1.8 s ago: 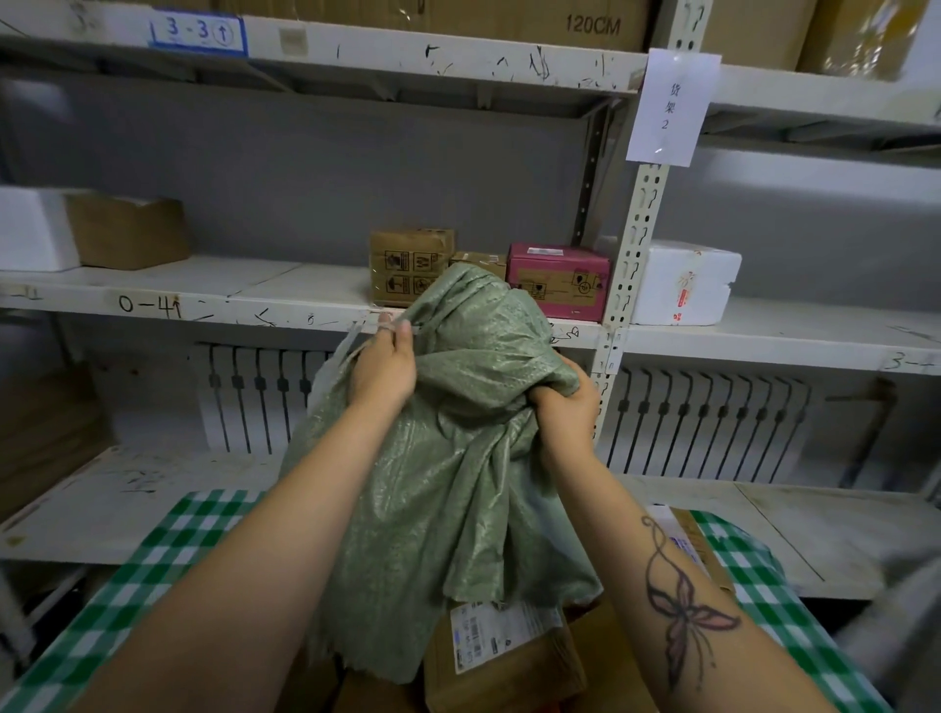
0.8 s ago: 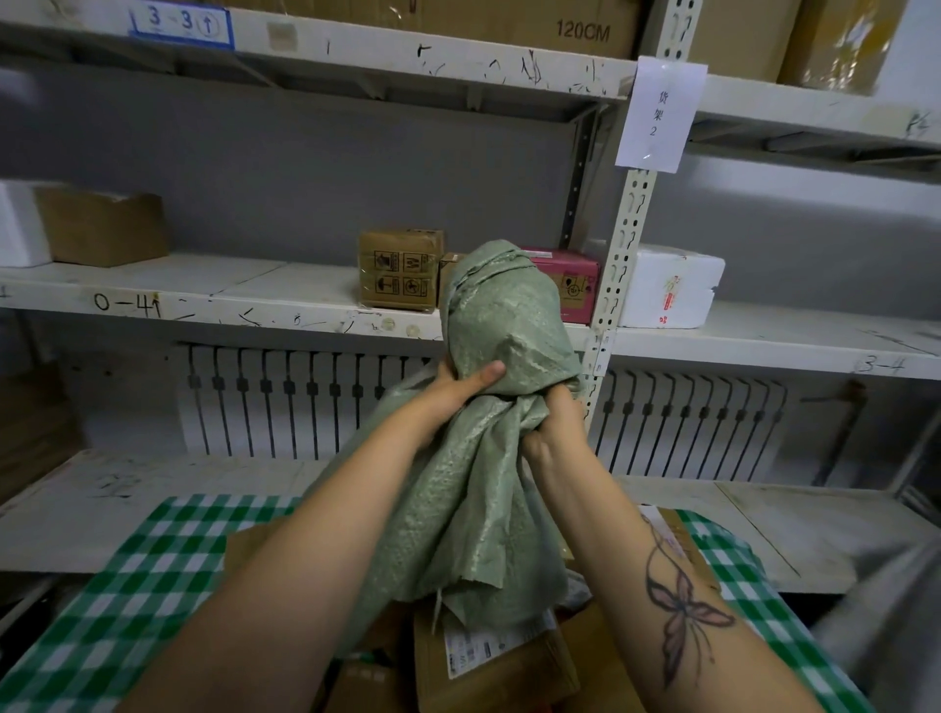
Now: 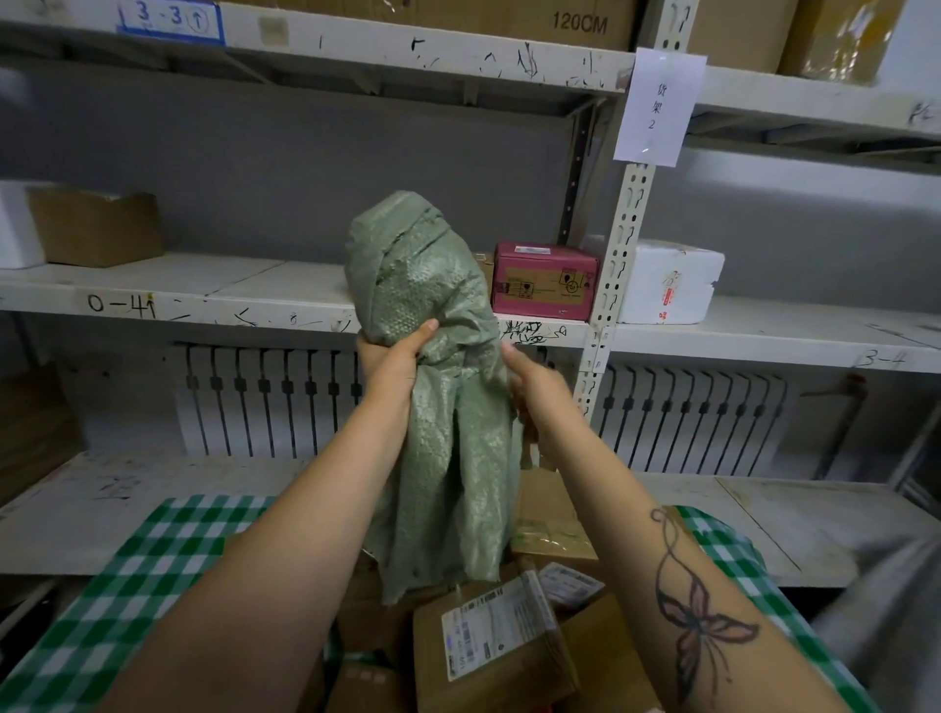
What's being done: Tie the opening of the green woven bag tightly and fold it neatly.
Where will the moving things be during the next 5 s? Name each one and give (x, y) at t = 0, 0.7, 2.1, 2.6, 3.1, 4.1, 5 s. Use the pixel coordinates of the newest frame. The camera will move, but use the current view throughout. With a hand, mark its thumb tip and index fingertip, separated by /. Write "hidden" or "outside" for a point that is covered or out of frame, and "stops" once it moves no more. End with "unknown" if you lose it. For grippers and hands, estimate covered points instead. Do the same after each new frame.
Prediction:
green woven bag: (434, 390) (444, 394) (539, 377) (565, 417) (621, 442) (753, 488) (692, 535)
left hand: (441, 324)/(390, 320) (443, 390)/(444, 388) (469, 370)/(485, 386) (533, 399)/(510, 400) (611, 416)/(569, 409) (792, 475)/(731, 455) (732, 553)/(728, 523)
right hand: (495, 345)/(495, 388) (541, 328)/(466, 372) (598, 381)/(552, 380) (631, 385)/(602, 394) (649, 434)/(656, 455) (829, 496)/(818, 502) (752, 564)/(742, 525)

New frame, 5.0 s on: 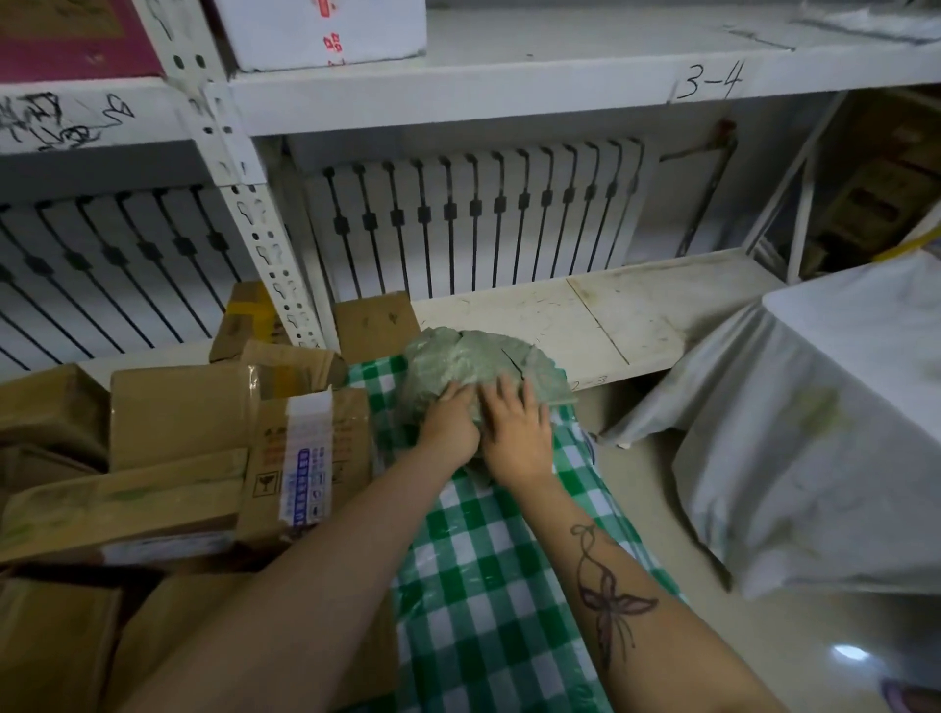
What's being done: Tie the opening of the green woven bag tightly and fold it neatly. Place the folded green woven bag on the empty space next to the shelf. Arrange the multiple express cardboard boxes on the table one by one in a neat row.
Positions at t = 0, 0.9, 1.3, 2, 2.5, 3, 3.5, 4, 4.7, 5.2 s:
green woven bag: (478, 375) (491, 402) (246, 414) stops
left hand: (459, 421)/(470, 377) (366, 350)/(380, 327) (134, 411)/(151, 373) unknown
right hand: (488, 425)/(487, 375) (413, 382)/(413, 341) (243, 416)/(250, 372) outside outside outside outside outside outside outside

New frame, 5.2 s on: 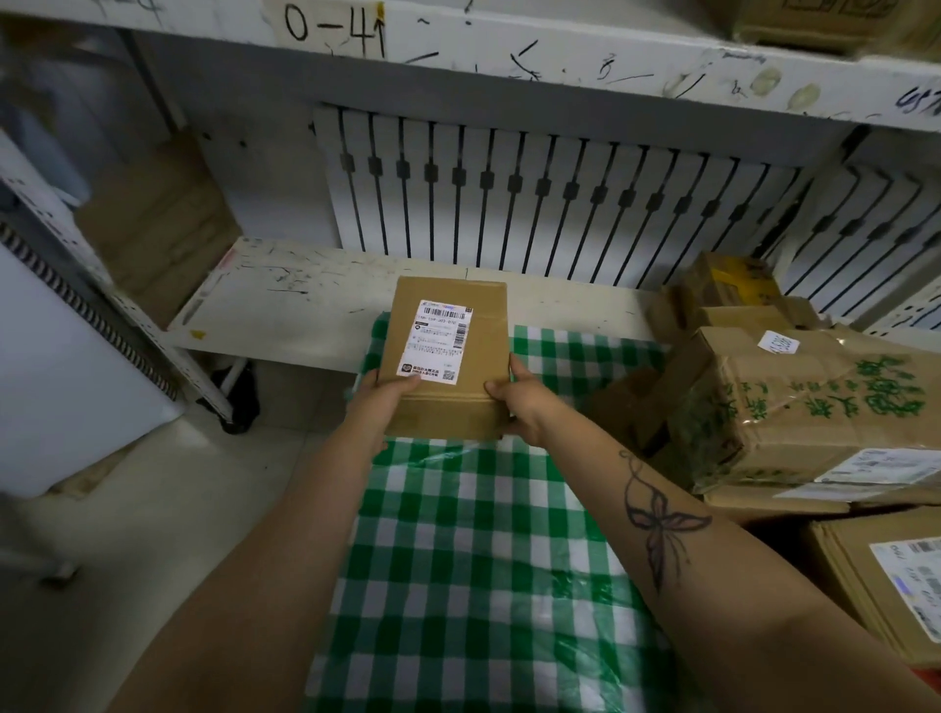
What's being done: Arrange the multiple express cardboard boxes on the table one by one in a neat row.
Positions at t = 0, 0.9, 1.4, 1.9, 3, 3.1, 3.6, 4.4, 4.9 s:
long cardboard box with green-printed tape: (816, 419) (816, 419) (816, 419) (837, 424) (599, 320) (564, 344) (446, 485) (376, 504) (364, 512)
left hand: (424, 371)/(395, 366) (459, 381)/(403, 344) (648, 387)/(629, 353) (812, 459)/(739, 329) (549, 398)/(536, 391) (518, 421)/(504, 413) (399, 559)/(417, 560) (327, 564)/(308, 588) (439, 522)/(367, 489)
right hand: (488, 384)/(500, 351) (509, 364)/(511, 344) (664, 333)/(649, 305) (919, 334)/(915, 300) (674, 347)/(701, 283) (627, 363)/(648, 307) (485, 457)/(503, 419) (434, 521)/(428, 499) (496, 486)/(485, 475)

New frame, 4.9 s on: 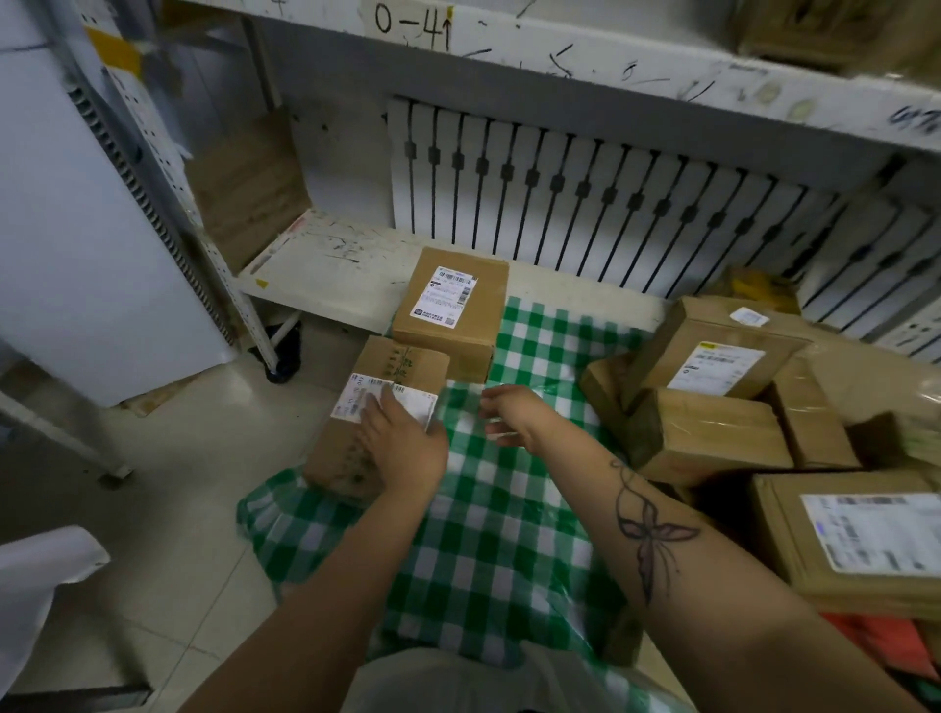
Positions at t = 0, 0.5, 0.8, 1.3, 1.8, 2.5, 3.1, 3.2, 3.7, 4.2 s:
cardboard box with yellow-cornered label: (718, 353) (718, 353) (716, 349) (680, 329) (578, 304) (541, 337) (534, 348) stops
small cardboard box with scribbled label: (709, 435) (709, 435) (709, 435) (709, 435) (709, 435) (709, 435) (709, 435) (709, 435) (712, 431) (654, 402)
left hand: (434, 420)/(381, 386) (614, 409)/(596, 380) (694, 360)/(647, 317) (675, 348)/(650, 259) (562, 277)/(532, 264) (526, 361)/(525, 364) (544, 377)/(547, 375) (572, 383)/(574, 382) (667, 462)/(638, 390) (650, 424)/(597, 381)
right hand: (486, 403)/(480, 398) (697, 364)/(694, 347) (778, 363)/(843, 340) (762, 322)/(779, 301) (619, 349)/(625, 331) (580, 362)/(573, 366) (575, 377)/(569, 368) (591, 375)/(582, 366) (695, 372)/(675, 360) (741, 392)/(736, 372)

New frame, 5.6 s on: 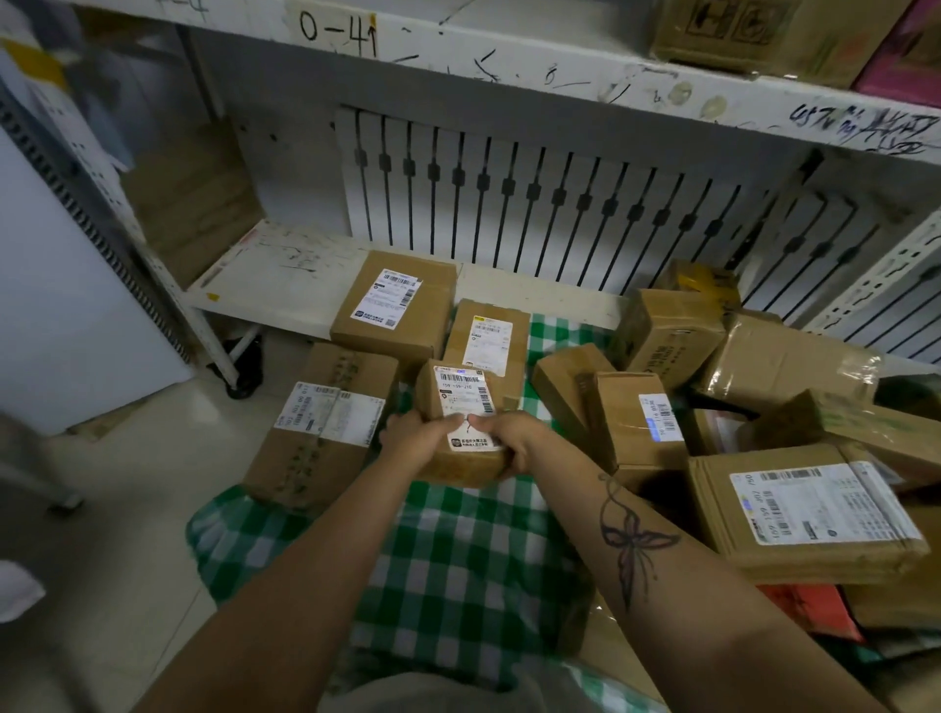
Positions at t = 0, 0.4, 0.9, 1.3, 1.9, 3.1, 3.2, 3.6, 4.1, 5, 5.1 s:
small cardboard box with scribbled label: (462, 420) (428, 421) (414, 416) stops
small cardboard box with blue-white sticker: (637, 426) (637, 426) (637, 426) (632, 414) (577, 394) (490, 435) stops
wide cardboard box with large blue-marked label: (615, 644) (615, 644) (615, 644) (615, 644) (615, 644) (615, 644) (615, 644) (615, 644) (642, 629) (493, 571) (478, 565)
left hand: (470, 407)/(437, 418) (410, 425)/(396, 390) (497, 428)/(486, 395) (598, 446)/(589, 431) (570, 408)/(549, 395) (533, 482)/(530, 450) (551, 483)/(545, 452) (605, 539)/(595, 507) (632, 699)/(627, 546) (452, 530)/(423, 498) (436, 522)/(418, 511)
right hand: (465, 422)/(470, 432) (461, 440)/(445, 431) (519, 410)/(509, 402) (623, 417)/(649, 397) (609, 407)/(605, 397) (542, 457)/(534, 444) (552, 459)/(542, 445) (592, 511)/(581, 492) (627, 554)/(611, 529) (545, 516)/(556, 518) (518, 542)/(548, 514)

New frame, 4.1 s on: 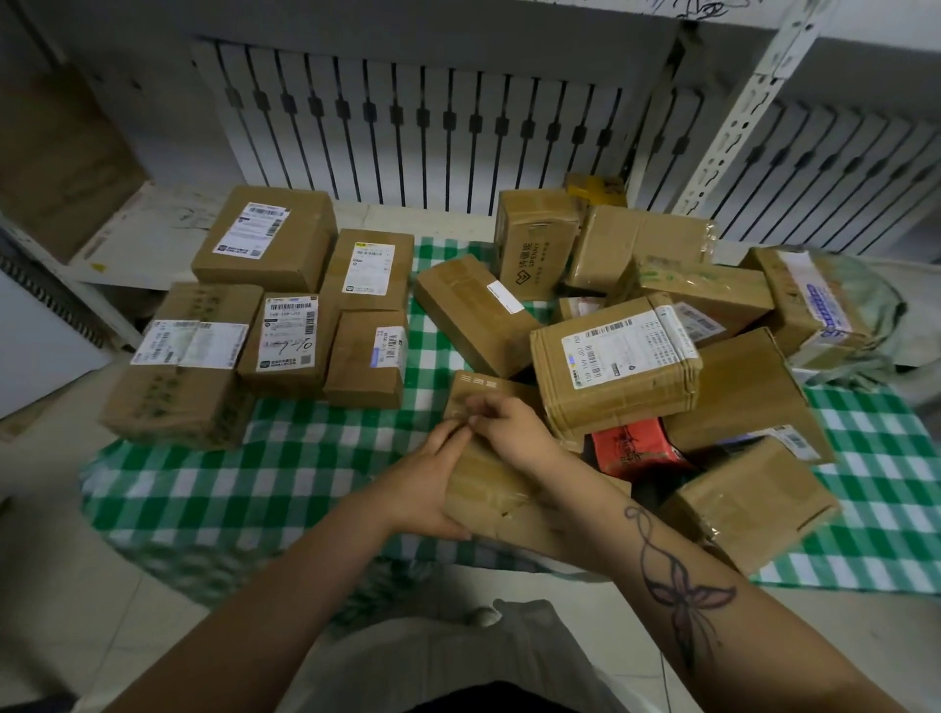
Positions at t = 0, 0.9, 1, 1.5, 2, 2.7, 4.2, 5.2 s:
wide cardboard box with large blue-marked label: (522, 497) (374, 465) (358, 461) (326, 430) (316, 423) (288, 422) (274, 422) (274, 422)
narrow cardboard box with long white label: (493, 397) (493, 397) (493, 397) (493, 397) (493, 397) (508, 419) (444, 383) (418, 456)
left hand: (475, 535)/(475, 416) (296, 418)/(282, 402) (280, 413)/(276, 414) (253, 385)/(237, 378) (292, 438)/(254, 357) (399, 414)/(385, 360) (448, 337)/(433, 312) (410, 440)/(410, 375)
right hand: (470, 419)/(463, 404) (382, 393)/(409, 401) (355, 417)/(404, 399) (348, 406)/(396, 394) (370, 406)/(390, 391) (443, 426)/(456, 365) (456, 330)/(442, 343) (440, 420)/(442, 413)

